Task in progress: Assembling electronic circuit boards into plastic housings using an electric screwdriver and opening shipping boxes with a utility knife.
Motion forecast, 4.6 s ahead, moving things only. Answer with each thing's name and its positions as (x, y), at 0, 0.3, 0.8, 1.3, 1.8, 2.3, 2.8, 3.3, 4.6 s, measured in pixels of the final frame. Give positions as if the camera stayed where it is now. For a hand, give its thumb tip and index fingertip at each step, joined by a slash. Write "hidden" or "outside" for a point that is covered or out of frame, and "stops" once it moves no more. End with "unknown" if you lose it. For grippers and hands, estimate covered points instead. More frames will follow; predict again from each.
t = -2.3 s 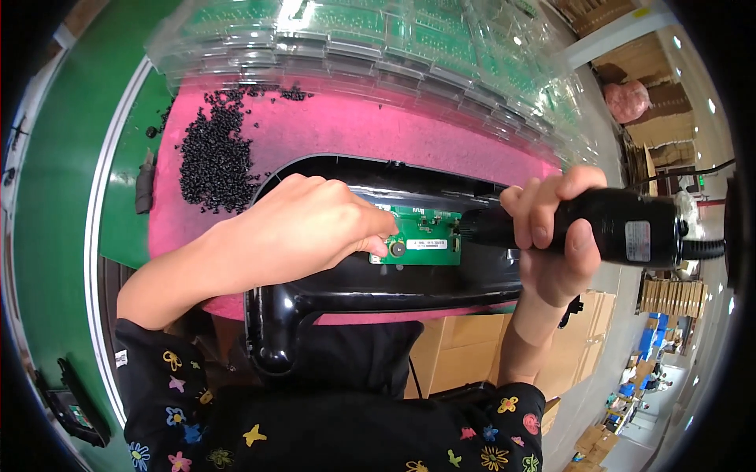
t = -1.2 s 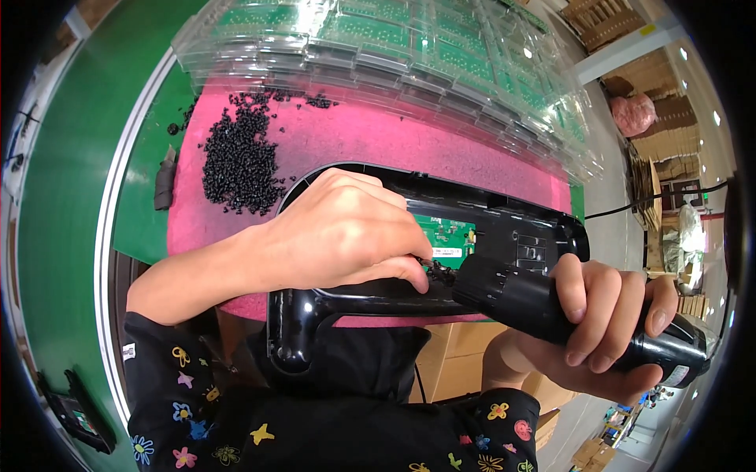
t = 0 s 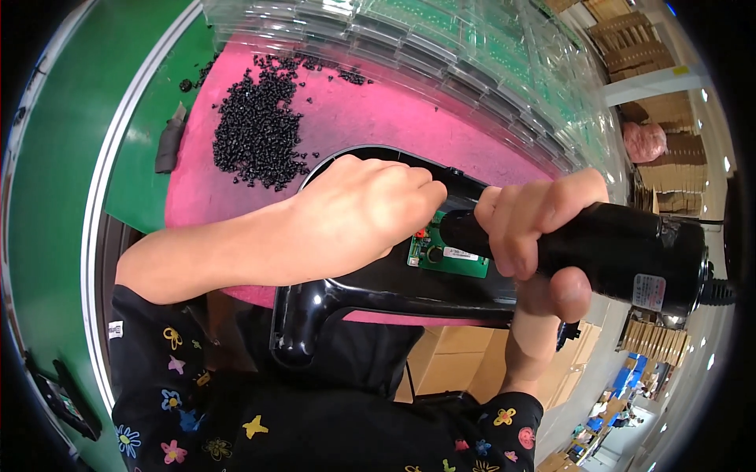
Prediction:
black electric screwdriver: (573, 245) (576, 231) (575, 212) (564, 202) (582, 307) (577, 324) (593, 296) (593, 308) (571, 299)
black plastic housing: (419, 281) (421, 281) (428, 283) (434, 285) (442, 284) (442, 284) (450, 283) (447, 283) (430, 282)
green circuit board: (444, 250) (447, 251) (450, 254) (454, 253) (462, 246) (462, 246) (464, 248) (460, 249) (458, 242)
left hand: (413, 220)/(416, 204) (410, 222)/(413, 209) (413, 222)/(420, 208) (423, 228)/(419, 212) (434, 245)/(443, 231) (436, 251)/(444, 242) (438, 234)/(424, 226) (420, 246)/(429, 231) (437, 235)/(445, 224)
right hand: (560, 283)/(558, 207) (565, 288)/(554, 193) (561, 289)/(535, 207) (576, 259)/(547, 203) (642, 403)/(668, 324) (640, 399)/(656, 330) (617, 322)/(613, 271) (600, 341)/(599, 278) (611, 354)/(600, 280)

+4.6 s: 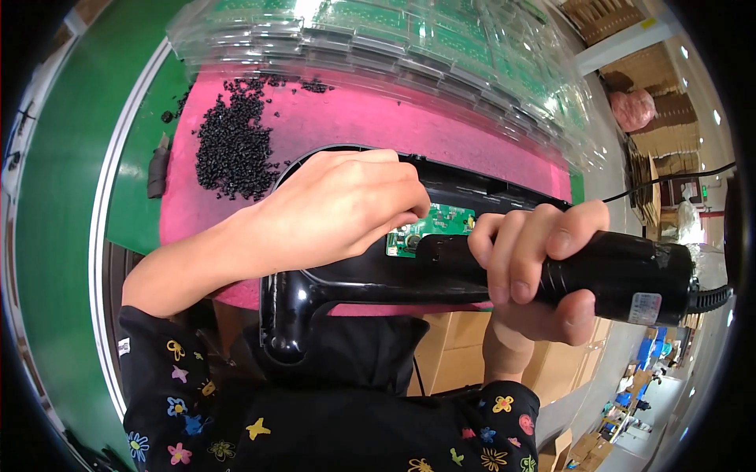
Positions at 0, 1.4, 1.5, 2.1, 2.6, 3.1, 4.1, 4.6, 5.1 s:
black electric screwdriver: (561, 269) (523, 153) stops
black plastic housing: (408, 269) (436, 272) (442, 276) (487, 263) (42, 164) (54, 158) (38, 264) stops
green circuit board: (431, 227) (428, 240) (432, 245) (400, 266) (56, 199) (49, 227) (42, 273) stops
black plastic housing: hidden hidden hidden hidden hidden (484, 406) (530, 370) (569, 331) (444, 266)
left hand: (406, 222)/(411, 209) (372, 183)/(386, 153) (372, 183)/(383, 153) (278, 235)/(274, 221) (56, 236)/(59, 207) (61, 166)/(43, 163) (531, 442)/(552, 427) (549, 330)/(569, 274) (390, 184)/(378, 158)
right hand: (594, 314)/(568, 235) (620, 241)/(639, 198) (630, 273)/(663, 219) unknown

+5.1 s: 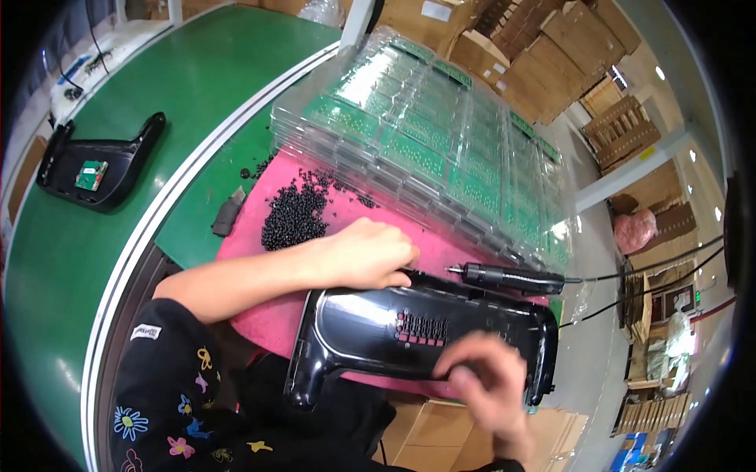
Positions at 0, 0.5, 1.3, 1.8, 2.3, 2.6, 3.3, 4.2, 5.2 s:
black electric screwdriver: (510, 280) (510, 280) (510, 280) (510, 280) (510, 280) (510, 280) (510, 280) (510, 280) (516, 253)
black plastic housing: (425, 336) (405, 340) stops
green circuit board: hidden (452, 74) (460, 61) (436, 322) (428, 351) (421, 332) (419, 313) stops
left hand: (399, 280)/(396, 260) (392, 280)/(396, 274) (427, 252)/(415, 169) (392, 320)/(428, 308) (381, 361)/(429, 322) (371, 333)/(408, 297) (372, 323)/(397, 286) (369, 325)/(395, 285) (358, 192)/(347, 186)
right hand: (449, 362)/(447, 351) (460, 101)/(468, 91) (478, 126)/(481, 85) (452, 335)/(491, 300) (466, 366)/(469, 353) (435, 374)/(462, 332) (439, 347)/(456, 314) (440, 348)/(459, 307) (527, 243)/(525, 222)

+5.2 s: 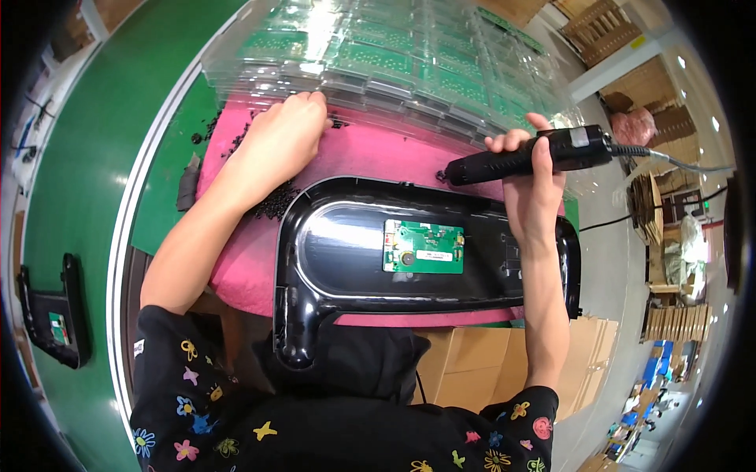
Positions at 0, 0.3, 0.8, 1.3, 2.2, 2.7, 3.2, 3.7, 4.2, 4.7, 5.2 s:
black electric screwdriver: (529, 157) (566, 212) (554, 261) (572, 265) (557, 224) (550, 248) (545, 282) (537, 248) (514, 221) (505, 200) (505, 200)
black plastic housing: (419, 277) (419, 277) (419, 277) (419, 277) (408, 286) stops
left hand: (325, 121)/(310, 119) (401, 207)/(397, 191) (405, 246)/(413, 221) (402, 198)/(406, 191) (389, 260)/(387, 250) (403, 250)/(399, 240) (410, 260)/(410, 240) (406, 232)/(406, 218) (401, 203)/(374, 206) (389, 221)/(389, 210) (388, 226)/(370, 218)
right hand: (544, 142)/(534, 118) (646, 224)/(632, 171) (642, 311)/(645, 242) (610, 300)/(614, 231) (561, 232)/(548, 191) (570, 268)/(568, 205) (622, 341)/(631, 272) (598, 282)/(588, 215) (516, 218)/(509, 180) (494, 217)/(469, 166) (503, 229)/(474, 183)

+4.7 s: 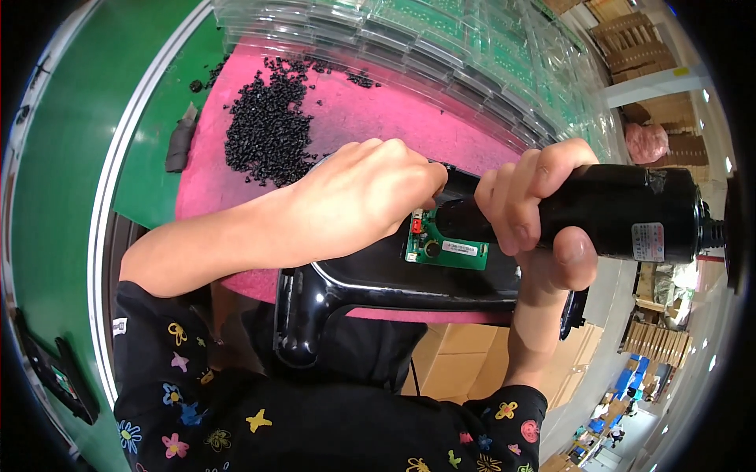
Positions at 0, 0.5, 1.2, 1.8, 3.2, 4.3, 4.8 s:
black electric screwdriver: (573, 215) (566, 207) (582, 282) (565, 306) (573, 298) (588, 283) (595, 257)
black plastic housing: (423, 276) (426, 273) (425, 277) (419, 278) (426, 280) (435, 273) (449, 276)
left hand: (416, 202)/(418, 190) (413, 207)/(393, 195) (434, 239)/(439, 220) (440, 212)/(409, 202) (418, 243)/(418, 219) (392, 256)/(432, 214) (429, 211)/(452, 171)
right hand: (579, 245)/(543, 167) (581, 260)/(546, 189) (651, 350)/(646, 276) (547, 391)/(544, 300) (612, 380)/(615, 297) (609, 330)/(603, 270) (634, 276)/(607, 228)

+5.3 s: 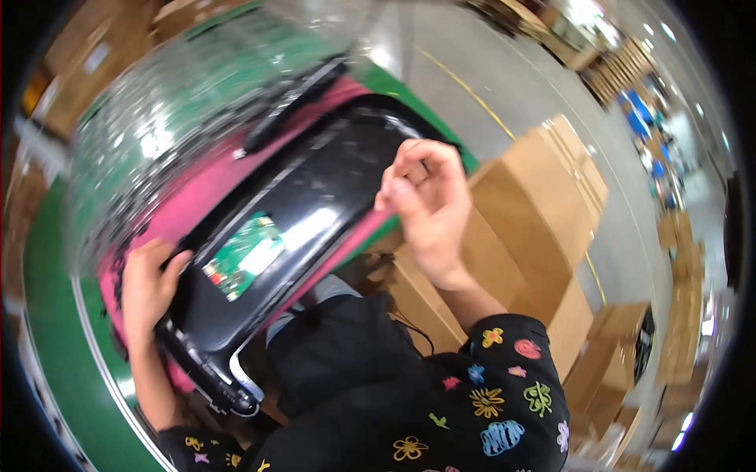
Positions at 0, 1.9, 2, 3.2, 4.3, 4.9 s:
open cardboard box: (514, 254) (481, 274) (479, 275) (541, 289) (576, 313) (679, 304)
box lined with clear plastic: hidden (522, 442) (522, 442) (515, 462) outside (604, 470)
black utility knife: hidden hidden hidden (534, 217) (597, 271) (708, 225)
left hand: (183, 256)/(168, 261) (127, 199)/(113, 186) (133, 184)/(120, 169) (536, 229)/(534, 218) (595, 281)/(587, 271) (704, 233)/(702, 236)
right hand: (392, 185)/(408, 155) (407, 329)/(415, 328) (402, 328)/(411, 331) (433, 445)/(428, 444) (511, 432)/(506, 430) (647, 360)/(641, 350)

